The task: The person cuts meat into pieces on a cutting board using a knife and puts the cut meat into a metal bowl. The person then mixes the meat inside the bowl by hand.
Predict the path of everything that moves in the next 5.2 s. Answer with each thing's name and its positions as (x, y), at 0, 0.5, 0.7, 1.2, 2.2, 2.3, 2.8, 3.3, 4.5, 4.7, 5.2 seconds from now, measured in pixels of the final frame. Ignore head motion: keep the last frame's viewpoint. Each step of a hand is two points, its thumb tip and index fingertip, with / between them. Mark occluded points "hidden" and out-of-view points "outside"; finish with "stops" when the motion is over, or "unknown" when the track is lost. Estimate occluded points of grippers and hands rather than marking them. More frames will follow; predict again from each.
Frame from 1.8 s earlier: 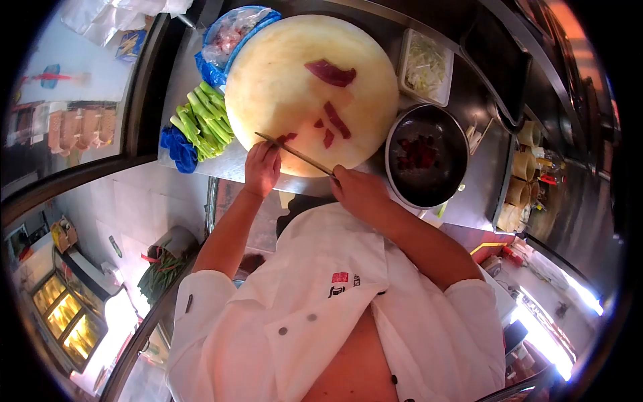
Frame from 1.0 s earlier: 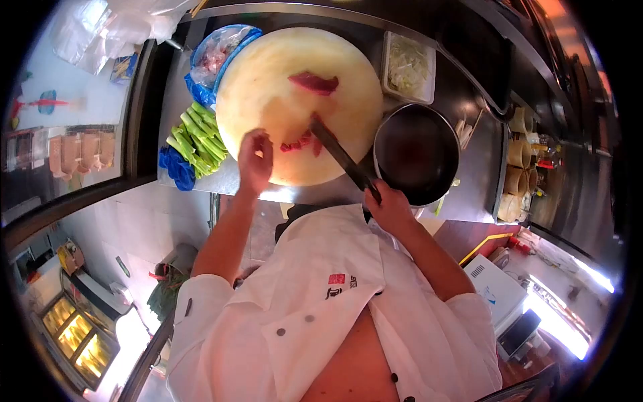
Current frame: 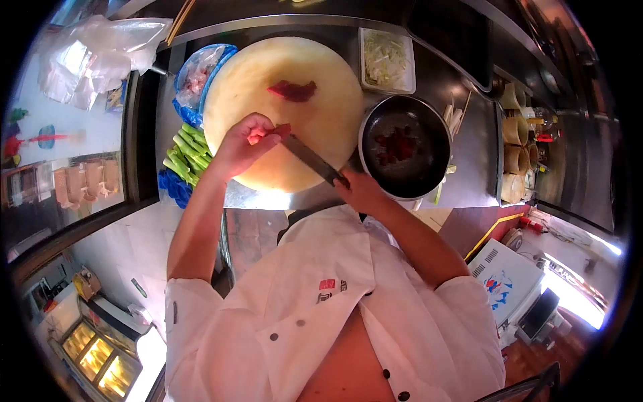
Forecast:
cleaver with wooden handle: (313, 161) (304, 150) (299, 156) (288, 147) (275, 149) (288, 156) (295, 165) (274, 153) (307, 138) (357, 142) (446, 169)
strip of red meat: (269, 133) (276, 153) (281, 149) (284, 148) (279, 148) (282, 149) (274, 154) (274, 153) (261, 155) hidden hidden
handful of diced red meat: (295, 139) (295, 139) (295, 139) (295, 139) (295, 139) (295, 139) (295, 139) (295, 139) (295, 139) (291, 143) (325, 148)
left hand: (277, 140)/(273, 134) (270, 161)/(266, 152) (285, 158)/(287, 150) (283, 157)/(287, 150) (280, 160)/(280, 155) (278, 161)/(279, 154) (274, 163)/(274, 156) (274, 163)/(273, 157) (268, 156)/(258, 143) (291, 148)/(277, 125) (313, 147)/(314, 138)
right hand: (335, 185)/(341, 184) (335, 178)/(342, 176) (334, 181)/(342, 178) (323, 170)/(329, 166) (312, 175)/(318, 171) (321, 180)/(327, 177) (330, 191)/(339, 188) (305, 177)/(312, 173) (335, 173)/(343, 168) (373, 186)/(381, 185) (447, 207)/(448, 210)

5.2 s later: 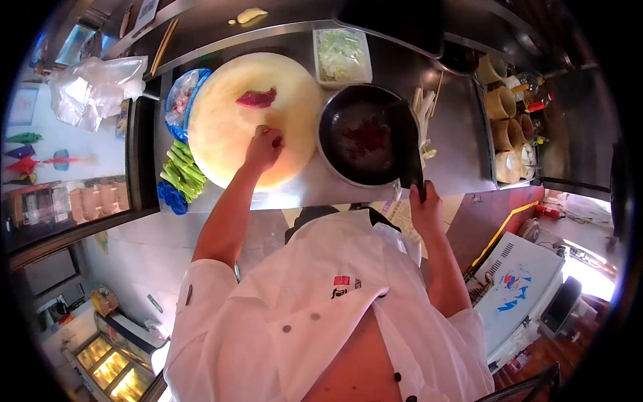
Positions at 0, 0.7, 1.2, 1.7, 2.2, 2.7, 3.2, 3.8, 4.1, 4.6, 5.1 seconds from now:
cleaver with wooden handle: (406, 147) (455, 158) (405, 159) (330, 158) (296, 148) (260, 151) (237, 159) (230, 153) (241, 156) (278, 133) (263, 146)
large piece of red meat: (257, 98) (257, 98) (257, 99) (251, 114) (246, 155) (243, 157) (244, 157) (242, 156) (245, 158) hidden hidden
handful of diced red meat: (275, 142) (348, 137) hidden hidden hidden hidden hidden hidden hidden hidden hidden
left hand: (279, 147)/(279, 139) (355, 133)/(355, 127) (247, 109)/(247, 93) (251, 127)/(251, 117) (228, 154)/(226, 146) (234, 165)/(227, 153) (237, 169)/(234, 157) (237, 167)/(234, 157) (236, 167)/(232, 158) (237, 159)/(232, 153) (235, 157)/(225, 150)
right hand: (413, 186)/(417, 191) (457, 195)/(458, 200) (411, 199)/(414, 202) (340, 196)/(348, 201) (314, 180)/(325, 181) (283, 177)/(292, 173) (261, 180)/(270, 175) (254, 172)/(261, 168) (265, 177)/(273, 170) (298, 161)/(308, 158) (284, 172)/(293, 166)

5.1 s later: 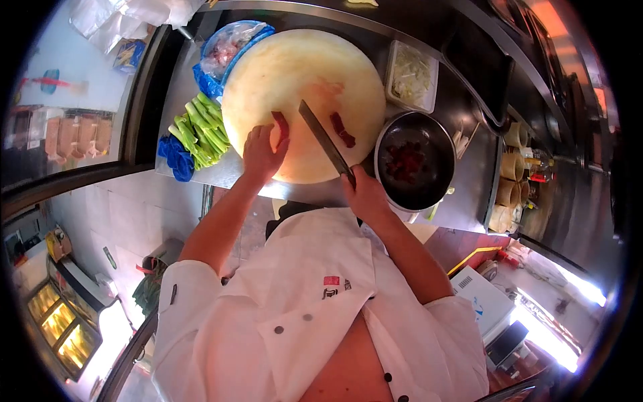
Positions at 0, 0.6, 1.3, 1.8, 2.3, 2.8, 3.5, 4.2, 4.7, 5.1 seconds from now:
cleaver with wooden handle: (325, 142) (327, 135) (291, 113) (304, 139) (297, 125) (281, 121) (275, 126) (289, 150) (303, 126) (362, 136)
strip of red meat: (281, 126) (291, 118) (291, 122) (288, 126) (290, 126) (289, 128) (283, 135) (282, 142) (277, 143) hidden
left hand: (283, 140)/(274, 128) (290, 126)/(290, 115) (288, 132)/(297, 117) (286, 135)/(294, 123) (284, 140)/(287, 128) (287, 138)/(290, 130) (284, 145)/(285, 138) (280, 152)/(283, 146) (278, 147)/(275, 140) (305, 128)/(299, 102)
right hand: (344, 178)/(352, 173) (345, 170)/(352, 169) (309, 150)/(318, 149) (327, 176)/(334, 176) (320, 161)/(327, 159) (305, 155)/(313, 152) (301, 160)/(308, 157) (314, 185)/(322, 180) (324, 165)/(332, 162) (370, 177)/(376, 177)

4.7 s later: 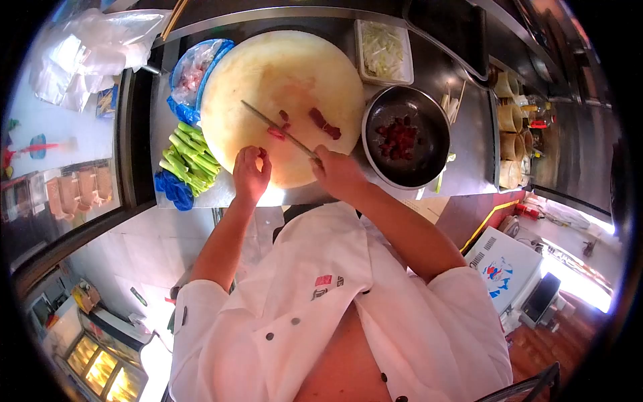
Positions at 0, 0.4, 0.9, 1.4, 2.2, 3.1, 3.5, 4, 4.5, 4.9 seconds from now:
cleaver with wooden handle: (281, 131) (343, 125) (426, 140) (454, 153) (318, 142) (290, 134) (280, 140) (289, 147) (260, 139) (284, 159)
strip of red meat: (325, 124) (325, 124) (325, 124) (337, 131) (288, 144) (292, 142) (288, 143) (283, 149) (281, 148) (276, 155)
handful of diced red meat: (279, 128) (282, 121) (295, 123) hidden hidden hidden hidden hidden hidden hidden
left hand: (264, 156)/(260, 150) (286, 131)/(273, 107) (295, 126)/(298, 117) (339, 124)/(347, 107) (284, 153)/(283, 142) (289, 152)/(293, 144) (289, 152)/(293, 143) (279, 157)/(280, 151) (279, 159)/(281, 152) (275, 163)/(276, 156)
right hand: (311, 164)/(319, 159) (360, 165)/(367, 163) (425, 179)/(430, 178) (450, 191)/(451, 198) (347, 173)/(353, 169) (325, 160)/(331, 157) (313, 170)/(319, 165) (324, 171)/(332, 169) (297, 165)/(301, 157) (321, 185)/(328, 182)

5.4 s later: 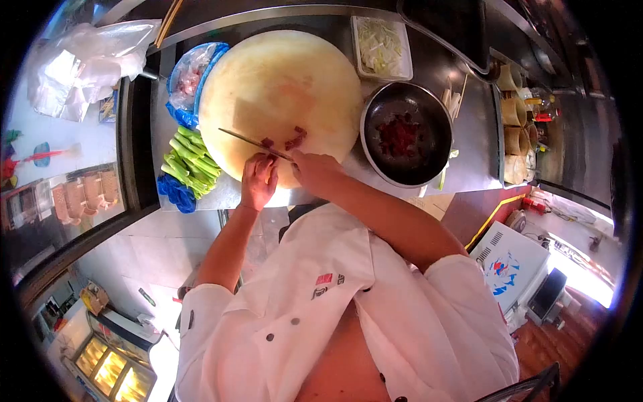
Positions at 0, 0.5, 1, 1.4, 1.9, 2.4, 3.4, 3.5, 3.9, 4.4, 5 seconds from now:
cleaver with wooden handle: (258, 145) (254, 156) (313, 134) (364, 142) (429, 158) (422, 170) (299, 138) (293, 131) (289, 112) (296, 113) (296, 113)
metal bowl: (407, 134) (407, 134) (407, 134) (407, 134) (407, 134) (407, 134) (407, 134) (407, 134) (407, 134) (407, 134) (392, 133)
handful of diced red meat: (294, 139) (294, 139) (294, 139) (301, 136) (381, 130) hidden hidden hidden hidden hidden hidden
left hand: (274, 168)/(271, 160) (273, 170)/(269, 162) (270, 148)/(262, 137) (305, 140)/(305, 130) (382, 125)/(382, 123) (418, 162)/(419, 154) (186, 193)/(176, 184) (183, 190)/(177, 185) (184, 191)/(180, 186) (182, 189)/(174, 184) (406, 145)/(401, 115)
right hand: (293, 167)/(298, 161) (292, 179)/(296, 170) (343, 171)/(351, 167) (384, 179)/(393, 178) (430, 188)/(436, 188) (417, 198)/(428, 185) (330, 172)/(335, 152) (321, 165)/(326, 145) (309, 147)/(307, 128) (409, 171)/(416, 164) (428, 166)/(425, 161)

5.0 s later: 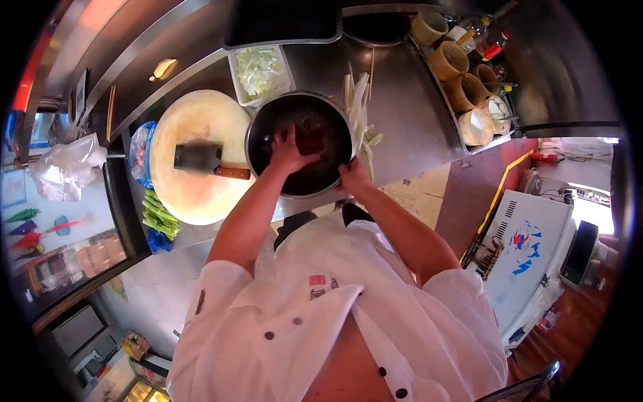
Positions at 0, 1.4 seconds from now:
metal bowl: (299, 144) (286, 172)
left hand: (307, 152)/(291, 126) (324, 167)/(320, 151)
right hand: (339, 164)/(340, 159) (341, 186)/(343, 177)

